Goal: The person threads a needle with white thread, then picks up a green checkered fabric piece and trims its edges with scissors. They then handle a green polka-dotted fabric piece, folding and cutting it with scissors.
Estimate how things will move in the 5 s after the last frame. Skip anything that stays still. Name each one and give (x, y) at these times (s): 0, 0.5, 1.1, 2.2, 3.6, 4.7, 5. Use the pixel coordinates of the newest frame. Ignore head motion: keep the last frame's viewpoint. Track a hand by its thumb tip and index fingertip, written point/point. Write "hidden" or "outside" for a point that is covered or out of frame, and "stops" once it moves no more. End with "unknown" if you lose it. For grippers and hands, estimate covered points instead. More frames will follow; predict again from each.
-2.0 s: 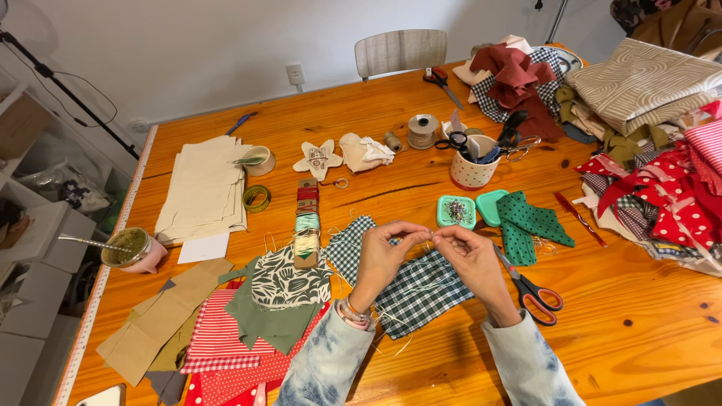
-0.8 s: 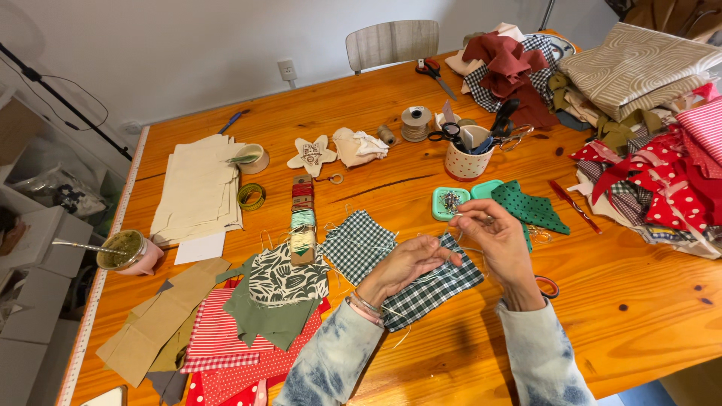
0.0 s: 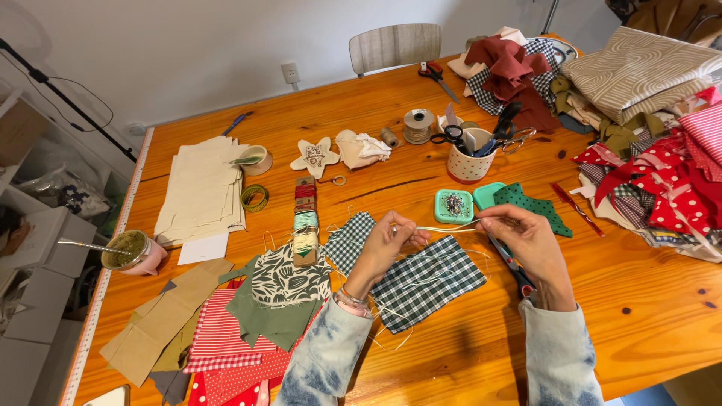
short white thread: (444, 230) (429, 228) (423, 233) (422, 240) (423, 237) stops
left hand: (414, 224)/(414, 222) (428, 233)/(425, 227) (425, 236)/(427, 239) (423, 246)/(423, 237) (425, 242)/(422, 231) (424, 236)/(422, 230) (425, 235)/(421, 231)
right hand: (482, 223)/(479, 213) (433, 235)/(428, 229) (430, 234)/(427, 232) (427, 237)/(424, 239) (427, 236)/(427, 232) (430, 232)/(426, 230) (432, 230)/(430, 230)

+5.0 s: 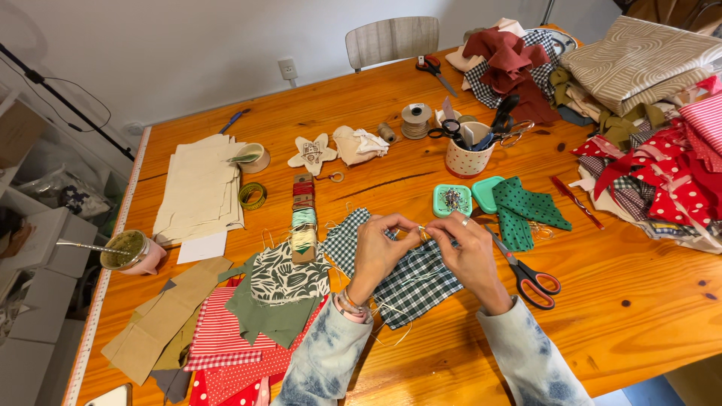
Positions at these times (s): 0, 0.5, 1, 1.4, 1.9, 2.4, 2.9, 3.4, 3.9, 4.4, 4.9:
short white thread: (423, 232) (418, 222) (424, 227) (420, 222) (426, 223) (425, 228) (392, 235) hidden hidden hidden hidden
short white thread: hidden hidden hidden hidden hidden hidden (430, 269) (429, 239) (436, 223) (430, 217) (434, 236)
left hand: (421, 232)/(418, 228) (408, 224)/(409, 222) (423, 227)/(423, 225) (399, 223)/(400, 222) (417, 228)/(418, 220) (412, 230)/(410, 227) (391, 242)/(388, 244) (423, 224)/(430, 233) (439, 242)/(437, 231) (408, 218)/(416, 220) (423, 227)/(423, 238)
right hand: (428, 227)/(427, 227) (433, 225)/(432, 227) (434, 226)/(433, 226) (436, 224)/(435, 226) (439, 224)/(438, 226) (438, 226)/(437, 229) (435, 271)/(436, 273) (429, 228)/(433, 214) (432, 225)/(437, 214) (453, 233)/(453, 223) (431, 228)/(430, 219)

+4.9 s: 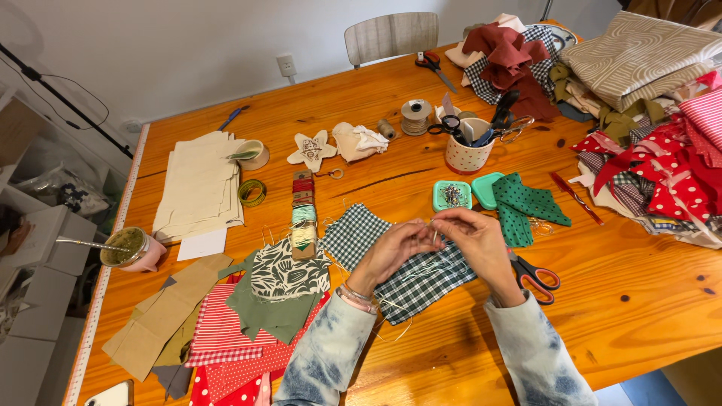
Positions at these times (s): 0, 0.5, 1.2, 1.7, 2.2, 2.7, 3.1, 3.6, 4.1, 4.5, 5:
short white thread: (434, 232) (442, 223) (430, 218) (431, 222) (429, 220) (428, 218) (429, 216) (430, 218) (429, 220) (422, 224) (430, 227)
left hand: (423, 223)/(423, 234) (417, 222)/(429, 220) (411, 215)/(412, 211) (426, 233)/(422, 207) (426, 227)/(425, 209) (428, 222)/(427, 216) (420, 216)/(422, 212) (420, 212)/(428, 209) (411, 216)/(411, 219) (420, 220)/(418, 224) (431, 230)/(435, 229)
right hand: (431, 224)/(431, 215) (452, 210)/(453, 203) (450, 229)/(449, 218) (435, 225)/(433, 218) (434, 221)/(432, 217) (433, 220)/(431, 217) (436, 219)/(434, 215) (437, 218)/(435, 218) (450, 221)/(448, 220) (426, 233)/(424, 200) (433, 224)/(429, 221)

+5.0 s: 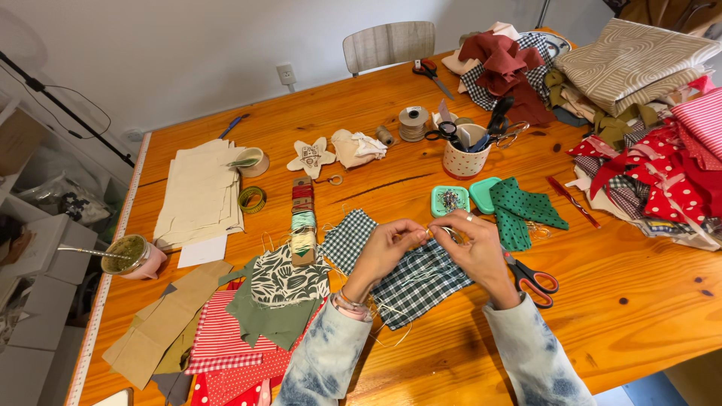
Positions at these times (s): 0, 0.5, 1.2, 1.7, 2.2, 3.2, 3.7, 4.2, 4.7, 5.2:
short white thread: (429, 231) (422, 226) (425, 232) (425, 226) (425, 228) (420, 236) (423, 238) (421, 227) (417, 234) (415, 243)
left hand: (430, 234)/(434, 233) (418, 222)/(421, 217) (424, 239)/(422, 230) (422, 230)/(425, 222) (422, 228)/(422, 226) (420, 231)/(429, 238) (421, 239)/(423, 235) (425, 224)/(425, 218) (416, 239)/(418, 237) (413, 246)/(413, 246)
right hand: (432, 228)/(427, 226) (425, 233)/(423, 230) (431, 229)/(427, 226) (436, 229)/(430, 225) (428, 230)/(423, 224) (430, 243)/(422, 235) (432, 236)/(427, 231) (421, 233)/(416, 229) (428, 233)/(423, 232) (423, 244)/(414, 241)

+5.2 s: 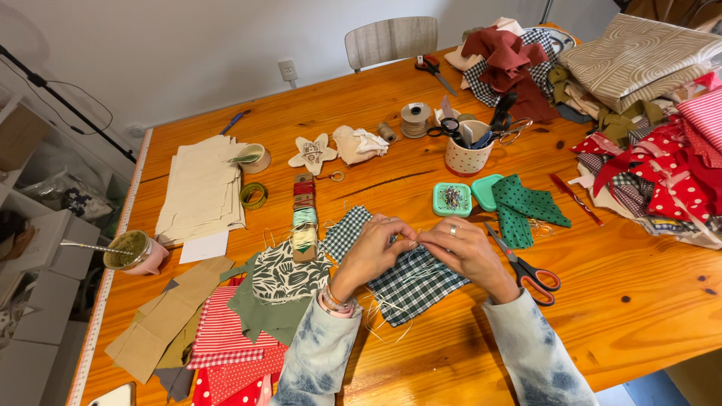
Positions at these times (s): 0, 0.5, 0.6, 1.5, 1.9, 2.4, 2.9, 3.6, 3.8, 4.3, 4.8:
short white thread: (417, 240) (415, 253) (415, 253) (419, 232) (423, 230) (426, 228) (421, 231) (421, 226) (420, 223) (426, 229) (409, 242)
left hand: (415, 243)/(415, 243) (417, 255)/(418, 258) (418, 257)/(418, 257) (417, 237)/(418, 231) (426, 232)/(421, 223) (425, 228)/(427, 215) (416, 233)/(416, 229) (416, 224)/(417, 220) (413, 221)/(416, 213) (417, 227)/(418, 228) (409, 243)/(406, 244)
right hand: (426, 241)/(417, 238) (424, 247)/(415, 250) (424, 247)/(416, 251) (422, 232)/(423, 231) (428, 228)/(430, 228) (430, 224)/(429, 227) (425, 228)/(425, 229) (426, 227)/(426, 223) (428, 227)/(429, 226) (435, 228)/(432, 228) (433, 262)/(432, 262)

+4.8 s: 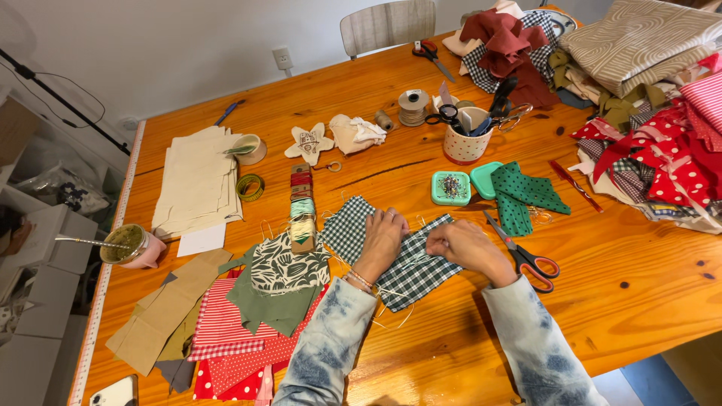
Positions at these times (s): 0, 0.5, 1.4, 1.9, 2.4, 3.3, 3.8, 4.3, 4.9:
short white thread: (426, 250) (423, 218) (431, 206) (429, 215) (429, 212) (426, 212) (427, 213) (425, 217) (421, 222)
left hand: (406, 232)/(403, 233) (424, 215)/(423, 220) (410, 210)/(418, 214) (427, 221)/(428, 218) (421, 216)/(426, 208) (433, 222)/(428, 207) (425, 215)/(424, 213) (427, 213)/(430, 208) (413, 210)/(413, 213)
right hand: (430, 250)/(429, 250) (423, 220)/(422, 208) (448, 209)/(448, 198) (429, 223)/(426, 213) (440, 212)/(439, 209) (432, 213)/(430, 209) (430, 216)/(428, 211) (427, 217)/(427, 213) (433, 230)/(441, 211)

